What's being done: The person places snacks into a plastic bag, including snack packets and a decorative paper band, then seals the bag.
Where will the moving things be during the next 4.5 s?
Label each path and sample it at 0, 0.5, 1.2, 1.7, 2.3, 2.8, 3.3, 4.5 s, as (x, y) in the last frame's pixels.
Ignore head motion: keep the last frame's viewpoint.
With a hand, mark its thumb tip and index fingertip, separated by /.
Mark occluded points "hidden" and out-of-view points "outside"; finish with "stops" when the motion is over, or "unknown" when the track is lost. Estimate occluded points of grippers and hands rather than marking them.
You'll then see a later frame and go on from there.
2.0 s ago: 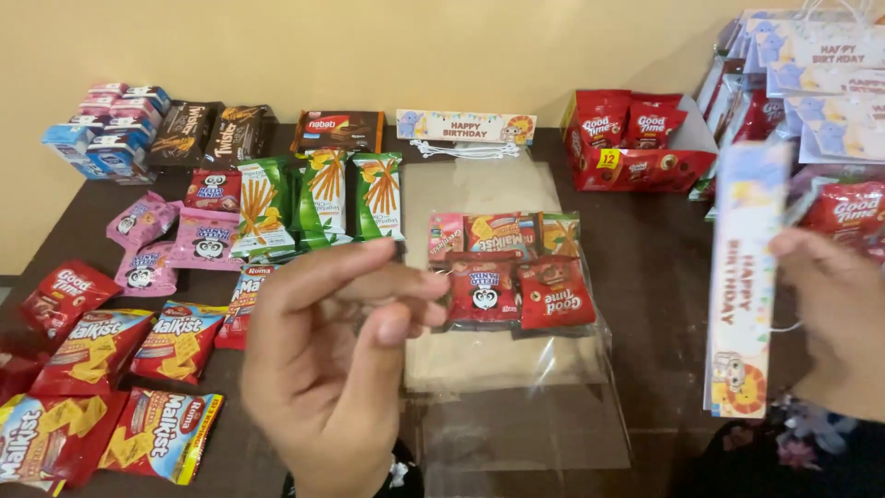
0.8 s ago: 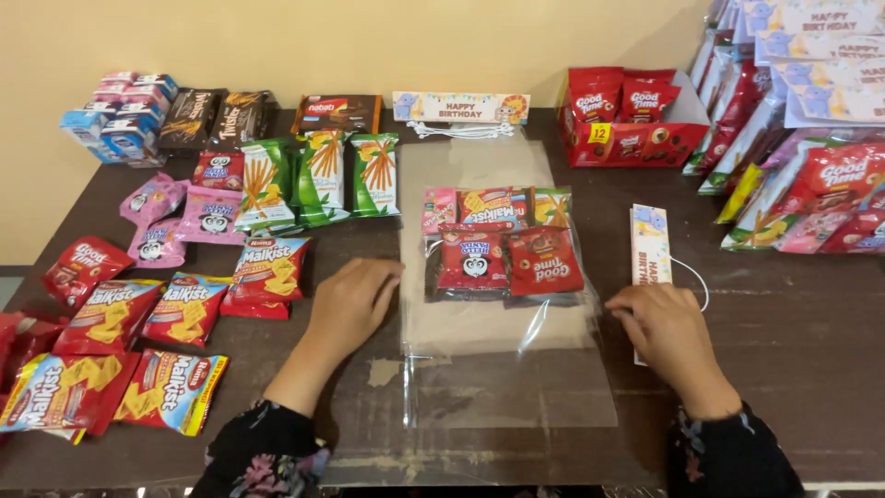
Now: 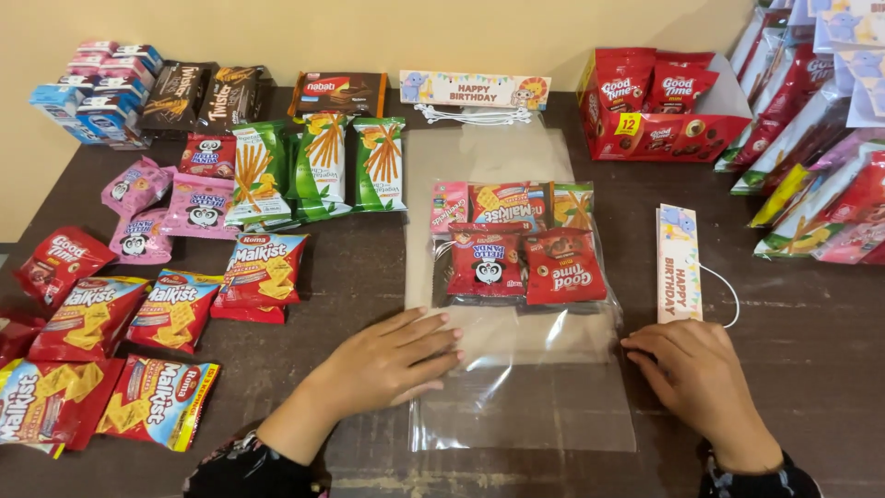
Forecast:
left hand: (443, 382)/(455, 359) (438, 361)/(457, 333) (417, 327)/(432, 320) (438, 337)/(432, 315) (430, 282)/(406, 239) (426, 276)/(445, 261) (441, 298)/(440, 258) (437, 307)/(430, 317)
right hand: (635, 353)/(628, 341) (624, 364)/(621, 332) (623, 324)/(603, 322) (613, 325)/(606, 316) (630, 295)/(649, 268) (624, 274)/(620, 255) (638, 301)/(633, 274) (640, 300)/(638, 286)

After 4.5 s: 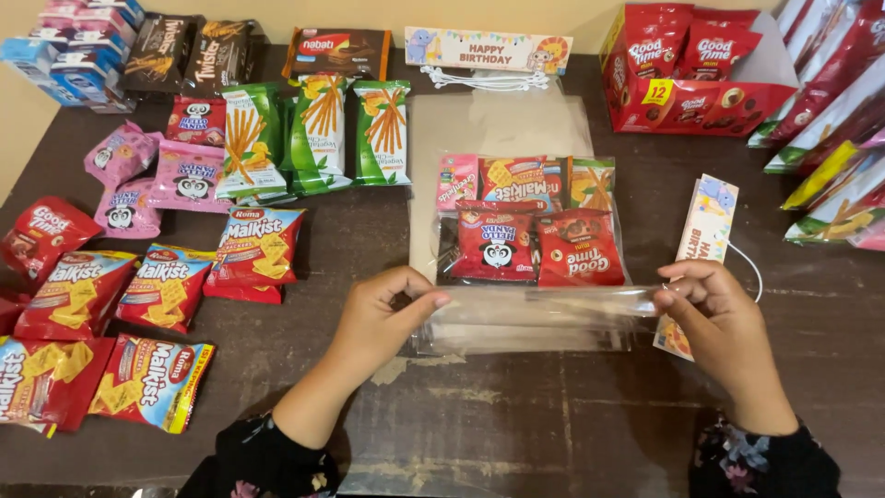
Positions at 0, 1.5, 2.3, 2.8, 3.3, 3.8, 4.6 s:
left hand: (444, 296)/(436, 306) (434, 279)/(428, 277) (437, 288)/(439, 249) (433, 280)/(438, 256) (435, 281)/(440, 271) (431, 273)/(424, 283) (422, 265)/(400, 269)
right hand: (663, 292)/(661, 277) (661, 300)/(675, 259) (661, 281)/(681, 263) (666, 286)/(689, 258) (661, 298)/(661, 278) (653, 295)/(657, 278) (649, 287)/(648, 271)

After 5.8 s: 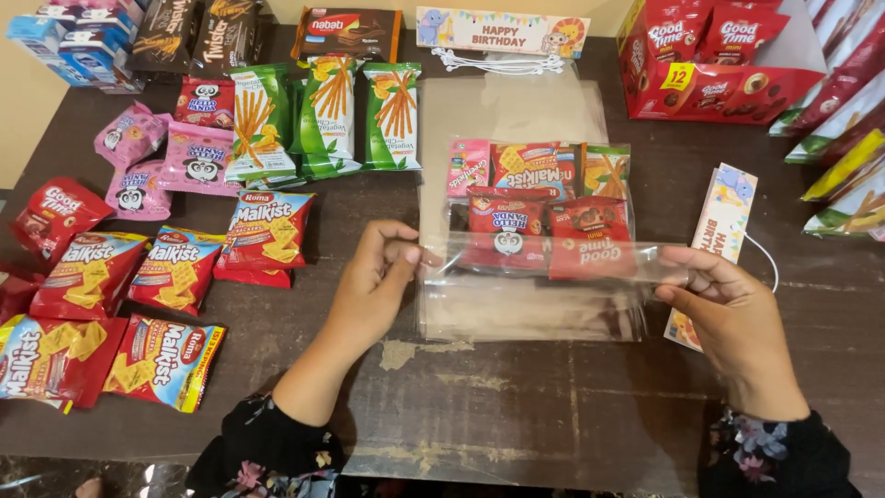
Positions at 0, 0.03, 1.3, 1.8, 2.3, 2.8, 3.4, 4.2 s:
left hand: (418, 256)/(417, 242) (414, 254)/(418, 246) (432, 262)/(435, 255) (431, 262)/(437, 261) (429, 258)/(438, 268) (428, 264)/(435, 270) (429, 266)/(436, 269) (433, 278)/(426, 265)

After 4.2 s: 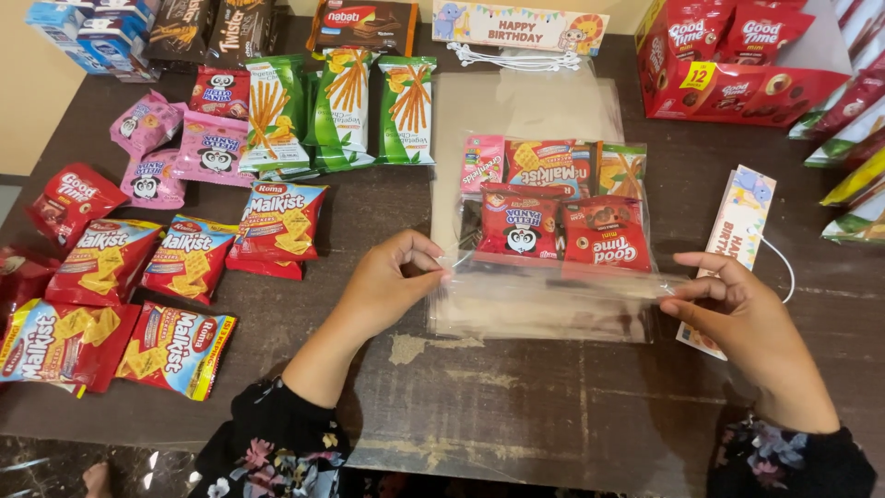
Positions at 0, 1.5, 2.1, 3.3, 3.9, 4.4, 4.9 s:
left hand: (445, 274)/(438, 261) (456, 295)/(456, 273) (467, 301)/(466, 283) (476, 293)/(462, 256) (488, 281)/(503, 287) (436, 293)/(469, 269) (436, 283)/(451, 264)
right hand: (670, 305)/(676, 262) (666, 309)/(660, 292) (662, 321)/(650, 302) (597, 307)/(584, 296) (651, 302)/(628, 290) (661, 301)/(629, 291) (671, 298)/(645, 286)

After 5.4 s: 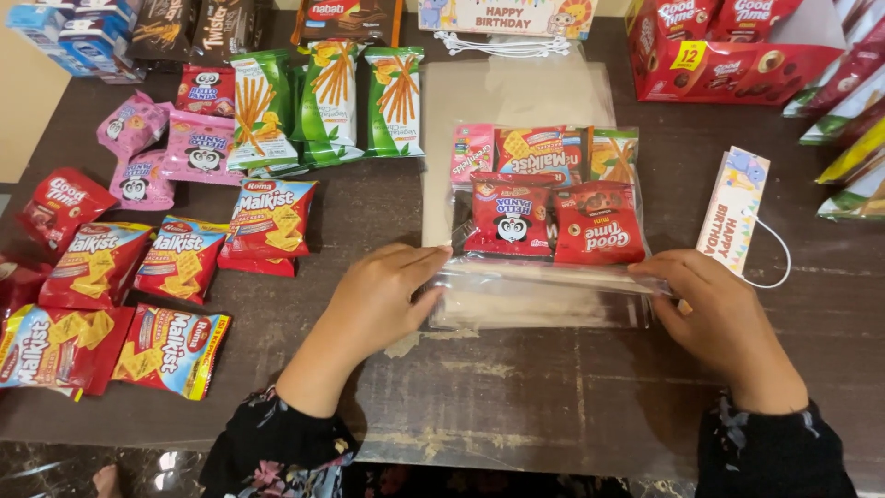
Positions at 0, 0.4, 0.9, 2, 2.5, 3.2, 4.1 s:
Happy Birthday paper band with string loop: (726, 232) (726, 232) (719, 241) (776, 309) (717, 347) (690, 306) (703, 307)
left hand: (441, 286)/(448, 252) (528, 269)/(546, 261) (534, 266)/(550, 271) (525, 263)/(541, 271) (532, 265)/(542, 274) (529, 267)/(541, 282) (553, 269)/(547, 279)
right hand: (664, 294)/(637, 269) (661, 287)/(633, 279) (741, 279)/(719, 261) (817, 354)/(761, 314) (648, 330)/(633, 330) (647, 297)/(635, 302) (610, 279)/(601, 285)

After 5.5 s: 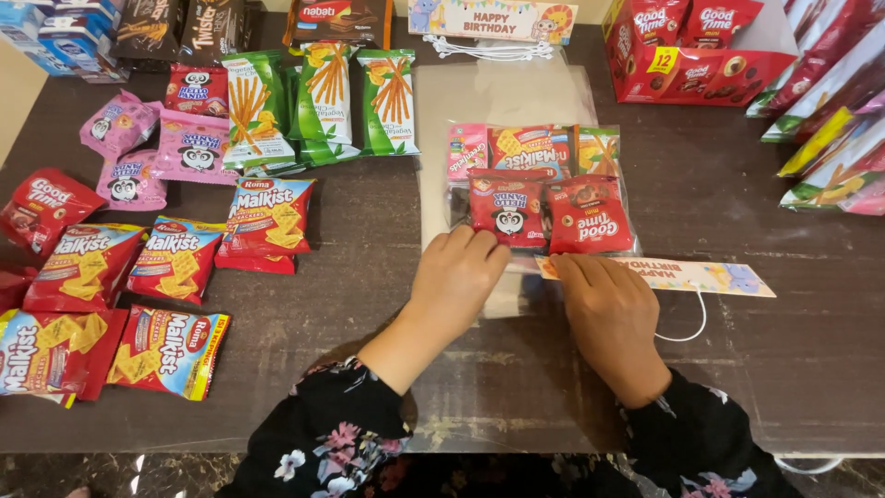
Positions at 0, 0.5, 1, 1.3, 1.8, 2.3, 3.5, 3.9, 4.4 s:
Happy Birthday paper band with string loop: (655, 275) (632, 269) (648, 259) (648, 259) (647, 255) (647, 255) (602, 260) (604, 264) (584, 262)
left hand: (498, 250)/(494, 259) (494, 247)/(491, 261) (464, 262)/(467, 259) (467, 257)/(469, 263) (461, 254)/(469, 260) (463, 253)/(468, 260) (467, 257)/(465, 267) (450, 266)/(449, 271) (447, 260)/(445, 274)
right hand: (566, 266)/(558, 263) (540, 261)/(535, 262) (556, 261)/(548, 261) (549, 263)/(540, 257) (583, 248)/(587, 260) (593, 248)/(583, 263) (541, 260)/(533, 268) (543, 264)/(538, 274) (526, 266)/(512, 270)

